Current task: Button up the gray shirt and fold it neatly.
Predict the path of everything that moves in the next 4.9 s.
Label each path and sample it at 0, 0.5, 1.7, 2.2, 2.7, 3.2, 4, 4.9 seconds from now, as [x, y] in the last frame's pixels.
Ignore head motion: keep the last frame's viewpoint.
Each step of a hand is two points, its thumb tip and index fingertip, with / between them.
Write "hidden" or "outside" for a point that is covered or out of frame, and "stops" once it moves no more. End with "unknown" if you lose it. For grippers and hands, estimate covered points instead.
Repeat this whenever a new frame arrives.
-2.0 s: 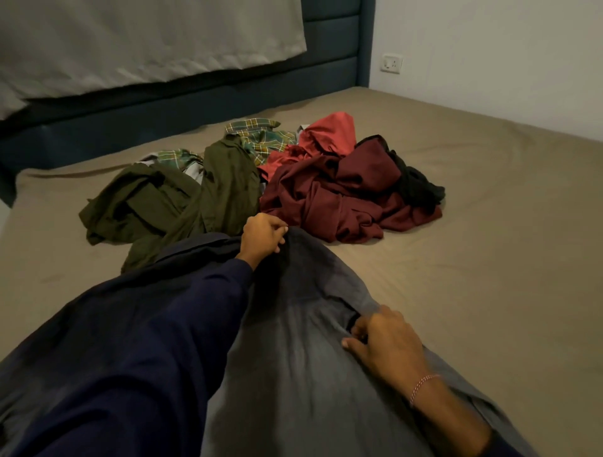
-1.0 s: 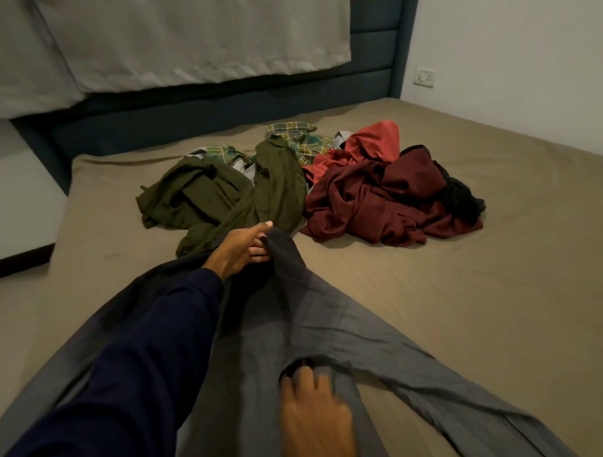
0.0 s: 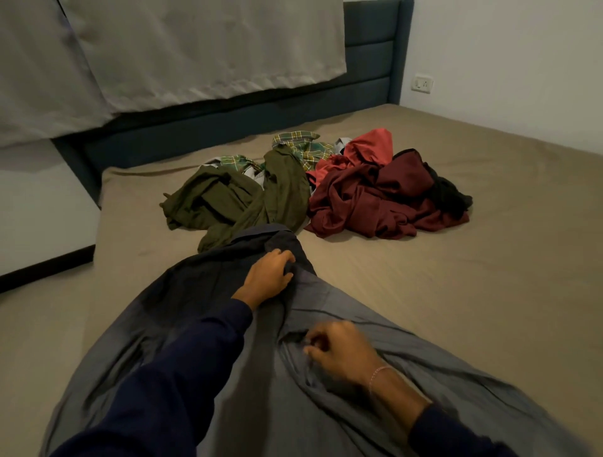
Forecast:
gray button-up shirt: [259, 363] [264, 380] [233, 440] [247, 452] outside outside outside outside
left hand: [291, 272]/[291, 260] [315, 350]/[299, 312] [218, 330]/[216, 338] [267, 372]/[259, 389] [302, 381]/[294, 371] [297, 392]/[293, 385] [287, 405]/[268, 417] outside/[300, 443]
right hand: [304, 346]/[310, 340] [386, 363]/[396, 334] [189, 439]/[208, 429] [317, 451]/[334, 395] outside outside outside outside

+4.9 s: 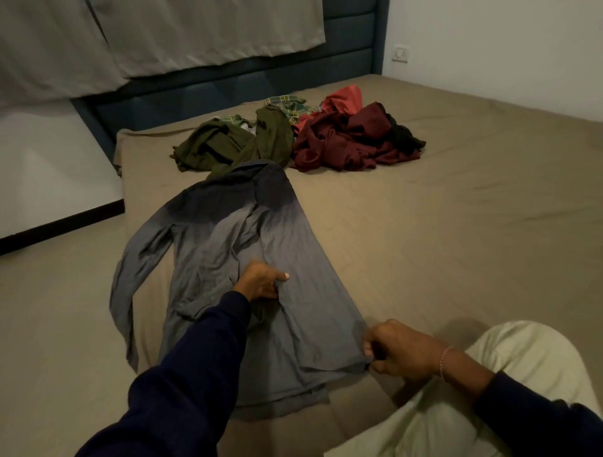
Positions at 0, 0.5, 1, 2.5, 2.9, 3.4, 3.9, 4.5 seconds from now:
gray button-up shirt: [264, 300] [260, 280] [252, 283] [234, 299] [256, 283] [257, 280] [244, 284] [250, 276]
left hand: [292, 280]/[281, 275] [291, 311]/[286, 299] [288, 322]/[289, 331] [193, 245]/[191, 247] [249, 226]/[254, 248] [261, 247]/[270, 250] [254, 244]/[269, 247] [250, 244]/[256, 250]
right hand: [374, 364]/[370, 357] [378, 353]/[377, 348] [322, 345]/[336, 339] [216, 277]/[226, 277] [278, 231]/[261, 229] [296, 257]/[300, 279] [259, 237]/[261, 248] [281, 223]/[293, 234]

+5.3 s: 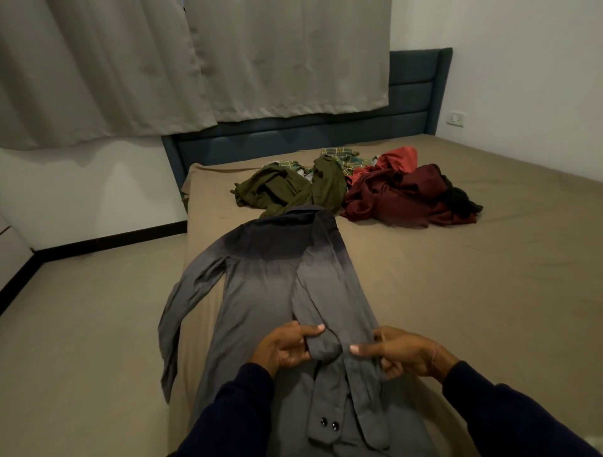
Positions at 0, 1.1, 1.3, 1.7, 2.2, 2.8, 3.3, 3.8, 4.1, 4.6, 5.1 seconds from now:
gray button-up shirt: [297, 320] [293, 312] [301, 313] [283, 286] [289, 286] [296, 291] [277, 267] [259, 295] [267, 283] [316, 277] [313, 287]
left hand: [327, 333]/[332, 331] [332, 326]/[313, 338] [306, 285]/[291, 282] [334, 265]/[322, 250] [351, 278]/[331, 251] [283, 258]/[270, 253] [227, 288]/[222, 293] [227, 295]/[218, 295] [238, 295]/[229, 295] [310, 306]/[302, 307] [297, 277]/[292, 280]
right hand: [347, 350]/[350, 349] [362, 324]/[379, 319] [342, 266]/[349, 262] [320, 235]/[319, 228] [330, 236]/[332, 230] [297, 235]/[306, 225] [185, 297]/[168, 275] [181, 230]/[181, 232] [222, 188]/[217, 190] [331, 196]/[323, 195] [272, 242]/[276, 222]

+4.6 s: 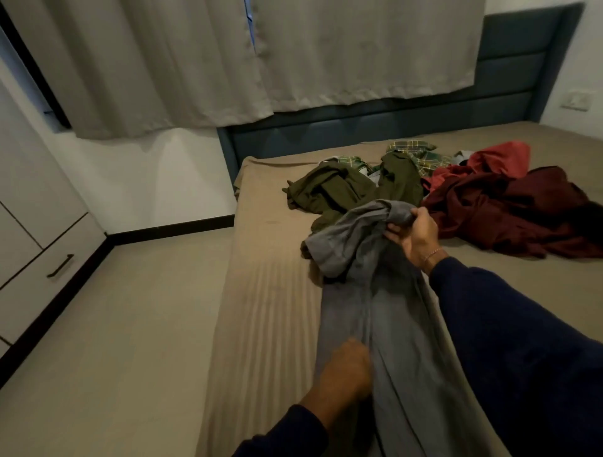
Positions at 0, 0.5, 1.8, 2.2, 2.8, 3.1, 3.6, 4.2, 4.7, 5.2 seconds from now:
gray button-up shirt: [386, 325] [380, 336] [379, 313] [390, 309] [390, 317] [389, 317] [392, 321] [387, 344] [400, 397] [412, 414]
left hand: [377, 370]/[365, 364] [359, 320]/[352, 324] [344, 265]/[338, 248] [350, 261]/[345, 247] [361, 267]/[352, 253] [381, 281]/[363, 253] [388, 294]/[364, 250] [352, 339]/[342, 322] [374, 416]/[363, 356] outside/[375, 383]
right hand: [411, 213]/[400, 211] [328, 266]/[335, 239] [388, 202]/[396, 224] [415, 230]/[420, 222] [448, 288]/[471, 275] [416, 283]/[427, 279] [501, 301]/[494, 276] [361, 451]/[335, 409] outside outside

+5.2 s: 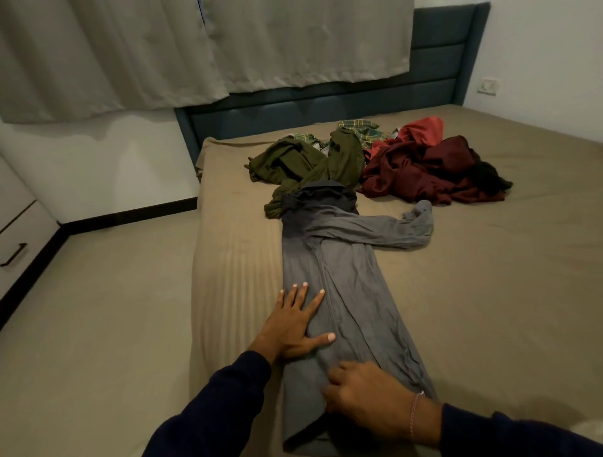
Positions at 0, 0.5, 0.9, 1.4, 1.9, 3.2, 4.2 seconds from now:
gray button-up shirt: [344, 297] [341, 294] [344, 296] [342, 280] [342, 265] [343, 246] [340, 292]
left hand: [333, 335]/[322, 289] [332, 302]/[318, 299] [332, 281]/[323, 287] [328, 259]/[324, 265] [344, 222]/[340, 219] [336, 193]/[343, 217] [315, 301]/[301, 294]
right hand: [334, 417]/[337, 406] [328, 361]/[340, 341] [338, 372]/[340, 360] [355, 286]/[361, 287] [394, 214]/[401, 224] [405, 147]/[400, 136] [319, 339]/[315, 323]

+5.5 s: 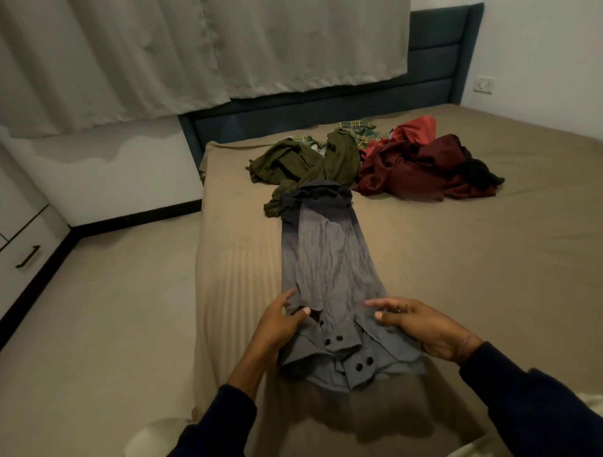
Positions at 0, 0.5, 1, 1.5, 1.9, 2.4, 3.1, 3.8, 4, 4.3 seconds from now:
gray button-up shirt: [334, 287] [330, 245] [326, 244] [325, 244] [325, 241] [325, 255] [325, 287] [319, 231] [317, 235] [315, 224]
left hand: [311, 309]/[303, 293] [288, 227]/[297, 245] [296, 245]/[286, 260] [281, 248]/[281, 259] [296, 260]/[288, 273] [291, 284]/[285, 277] [274, 362]/[285, 327] [276, 201]/[278, 205] [281, 208]/[281, 216] [282, 195]/[282, 194]
right hand: [374, 315]/[364, 303] [384, 217]/[352, 237] [360, 239]/[358, 243] [361, 237]/[366, 237] [356, 264]/[367, 264] [368, 290]/[369, 292] [371, 352]/[363, 323] [346, 217]/[352, 214] [349, 213]/[345, 217] [348, 196]/[352, 203]

